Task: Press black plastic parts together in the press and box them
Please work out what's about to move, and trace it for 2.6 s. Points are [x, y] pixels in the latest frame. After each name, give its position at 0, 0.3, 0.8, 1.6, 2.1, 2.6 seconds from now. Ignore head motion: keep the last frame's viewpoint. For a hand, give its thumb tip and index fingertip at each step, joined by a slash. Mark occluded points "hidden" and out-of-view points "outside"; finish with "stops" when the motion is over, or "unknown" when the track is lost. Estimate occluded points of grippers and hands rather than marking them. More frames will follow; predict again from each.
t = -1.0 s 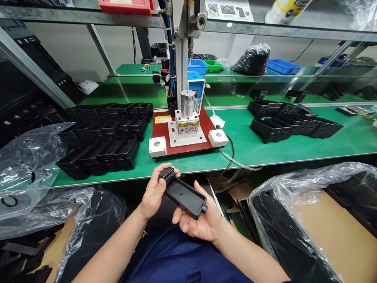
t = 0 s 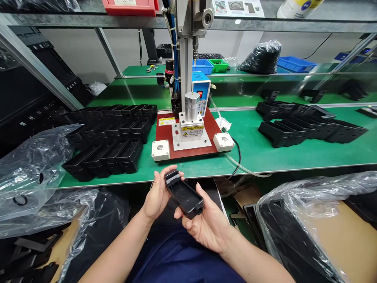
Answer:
black ribbed plastic housing: [184, 194] [183, 196] [191, 177] [199, 108] [196, 83] [192, 85]
left hand: [156, 169]/[176, 167] [156, 169]/[176, 167] [180, 178]/[183, 160] [187, 123]/[183, 99] [181, 81]/[187, 86] [181, 84]/[185, 87]
right hand: [195, 185]/[177, 203] [193, 185]/[175, 202] [197, 189]/[201, 167] [207, 125]/[207, 109] [199, 97]/[198, 89] [195, 99]/[194, 90]

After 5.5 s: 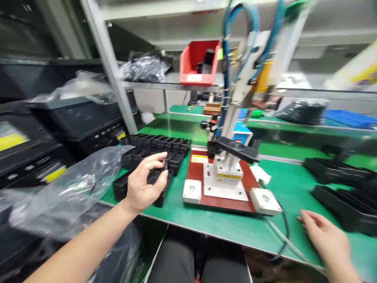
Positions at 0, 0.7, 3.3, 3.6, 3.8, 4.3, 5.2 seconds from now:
black ribbed plastic housing: [237, 149] [253, 154] hidden hidden [240, 152] stops
black plastic cover with round recess: hidden hidden hidden hidden outside [199, 234] [215, 273]
left hand: [166, 171]/[163, 166] [247, 149]/[249, 148] unknown
right hand: [302, 212]/[300, 216] [310, 216]/[301, 216] unknown

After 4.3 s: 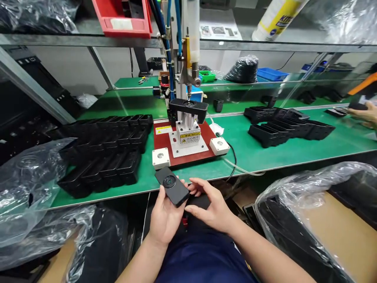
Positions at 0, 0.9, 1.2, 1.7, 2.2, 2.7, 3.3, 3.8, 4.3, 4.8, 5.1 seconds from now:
black plastic cover with round recess: [172, 186] [185, 202] [188, 200] [188, 191] [193, 109] [191, 100] [192, 100] [190, 100] [190, 100] [188, 99] [190, 102]
left hand: [166, 186]/[177, 179] [177, 200]/[191, 201] [180, 195]/[192, 193] [180, 190]/[179, 183] [178, 101]/[181, 99] [181, 86]/[187, 91] [179, 92]/[188, 93] stops
right hand: [188, 207]/[191, 181] [199, 194]/[194, 177] [201, 189]/[197, 177] [204, 195]/[201, 184] [202, 117]/[201, 109] [197, 99]/[195, 103] [197, 97]/[194, 104] [195, 97]/[193, 106] [188, 99]/[187, 96] [189, 100]/[187, 101] [190, 100]/[188, 102]

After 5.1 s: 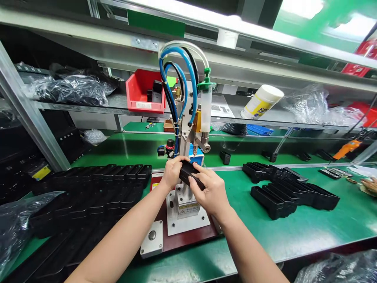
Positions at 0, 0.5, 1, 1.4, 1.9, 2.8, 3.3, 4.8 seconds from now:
black ribbed plastic housing: hidden hidden hidden [186, 185] [177, 253] [176, 241] [183, 234] [184, 232]
black plastic cover with round recess: [191, 174] [194, 175] [195, 172] [190, 177] [186, 242] [193, 245] [190, 253] [169, 241]
left hand: [182, 162]/[190, 162] [183, 158]/[188, 158] [182, 162]/[188, 159] [175, 167]/[181, 160] [171, 236]/[188, 225] [181, 249]/[177, 229] [194, 265]/[176, 229] [165, 267]/[158, 232]
right hand: [192, 176]/[190, 176] [197, 185]/[208, 165] [196, 185]/[204, 169] [192, 197]/[200, 173] [182, 253]/[176, 229] [188, 262]/[189, 235] [187, 259]/[192, 235] [186, 252]/[198, 229]

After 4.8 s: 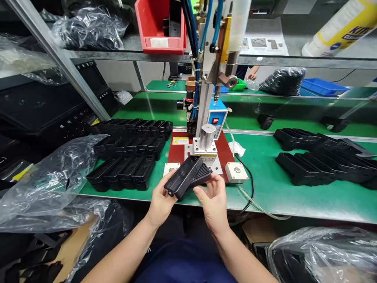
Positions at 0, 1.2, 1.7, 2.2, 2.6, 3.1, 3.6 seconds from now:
black ribbed plastic housing: [197, 175] [182, 183] [188, 192] [191, 194] [194, 200] [197, 227] [196, 202]
black plastic cover with round recess: [183, 176] [199, 168] [191, 179] [193, 182] [196, 190] [205, 222] [201, 200]
left hand: [179, 191]/[175, 170] [181, 192]/[170, 166] [178, 196]/[175, 167] [176, 189]/[173, 166] [180, 197]/[177, 177] [191, 236]/[200, 210] [189, 212]/[184, 177]
right hand: [196, 185]/[210, 174] [219, 177]/[222, 176] [212, 180]/[211, 173] [208, 192]/[200, 171] [216, 185]/[200, 177] [203, 229]/[195, 219] [198, 207]/[200, 203]

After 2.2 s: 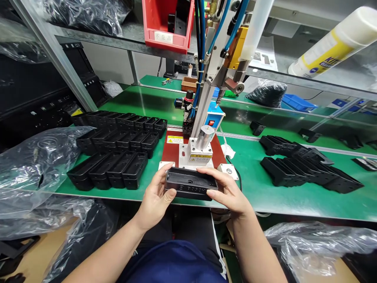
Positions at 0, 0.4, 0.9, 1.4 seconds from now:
black ribbed plastic housing: [190, 193] [192, 199] [194, 226] [192, 201]
black plastic cover with round recess: [191, 181] [194, 189] [201, 220] [197, 199]
left hand: [175, 188]/[171, 165] [177, 196]/[176, 176] [188, 234]/[199, 209] [186, 211]/[181, 176]
right hand: [206, 191]/[198, 171] [214, 184]/[197, 177] [200, 227]/[190, 218] [194, 206]/[195, 202]

